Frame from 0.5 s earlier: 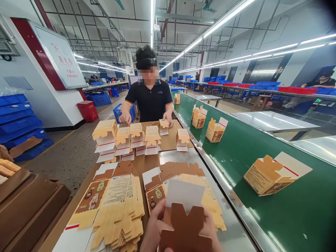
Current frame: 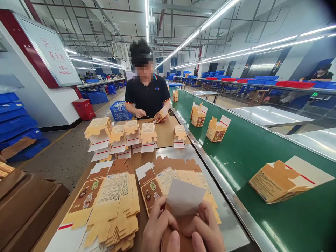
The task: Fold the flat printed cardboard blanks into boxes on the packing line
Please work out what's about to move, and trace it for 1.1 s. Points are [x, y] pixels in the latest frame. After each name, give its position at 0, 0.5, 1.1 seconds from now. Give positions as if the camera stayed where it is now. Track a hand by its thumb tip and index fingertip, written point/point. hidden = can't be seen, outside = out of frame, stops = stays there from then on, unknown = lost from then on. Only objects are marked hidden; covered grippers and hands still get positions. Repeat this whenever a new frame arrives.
printed brown and yellow carton: hidden [187, 199] [176, 145]
printed brown and yellow carton: hidden [161, 186] [162, 194]

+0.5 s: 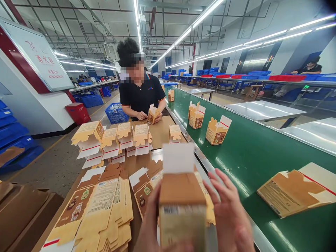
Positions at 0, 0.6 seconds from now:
printed brown and yellow carton: [182, 203] [171, 146]
printed brown and yellow carton: [152, 193] [157, 199]
left hand: [183, 218]/[164, 179] [151, 197]/[142, 184]
right hand: [240, 222]/[212, 185] [172, 198]/[170, 180]

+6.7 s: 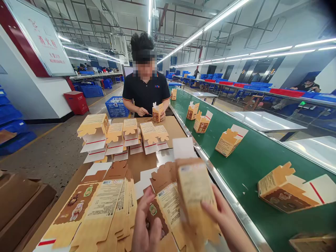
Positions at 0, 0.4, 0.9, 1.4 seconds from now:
printed brown and yellow carton: [194, 193] [177, 143] stops
printed brown and yellow carton: [164, 206] [164, 206] [179, 208] [191, 207]
right hand: [199, 196]/[196, 181] [176, 164]/[178, 160] [198, 177]/[195, 167] [200, 209]/[199, 196]

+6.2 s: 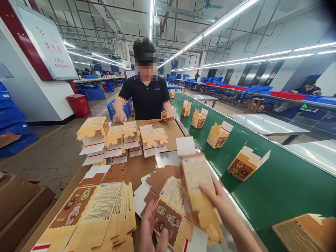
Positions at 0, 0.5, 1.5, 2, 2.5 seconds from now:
printed brown and yellow carton: [198, 185] [177, 141] stops
printed brown and yellow carton: [171, 208] [173, 207] hidden hidden [165, 227]
left hand: [159, 221]/[154, 206] [163, 207]/[146, 199] unknown
right hand: [198, 182]/[195, 173] [191, 164]/[192, 161] unknown

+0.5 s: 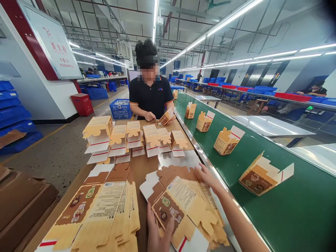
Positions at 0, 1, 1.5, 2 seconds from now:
printed brown and yellow carton: [176, 208] hidden hidden [170, 227]

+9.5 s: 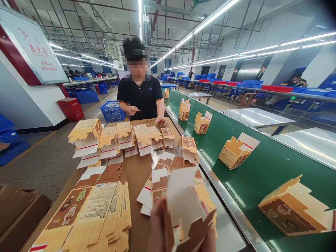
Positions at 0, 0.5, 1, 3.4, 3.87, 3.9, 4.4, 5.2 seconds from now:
printed brown and yellow carton: [186, 217] [178, 227] [165, 219] hidden hidden hidden hidden hidden
stack of flat printed carton blanks: [171, 185] [171, 185] [171, 185] [194, 195] [197, 197] [197, 199] [190, 206] [188, 183]
right hand: [194, 231]/[201, 199] [184, 237]/[184, 201] [180, 237]/[173, 211] [201, 187]/[201, 182] [199, 178]/[203, 178] [199, 179]/[204, 178] [192, 188]/[192, 182] [192, 194]/[192, 184]

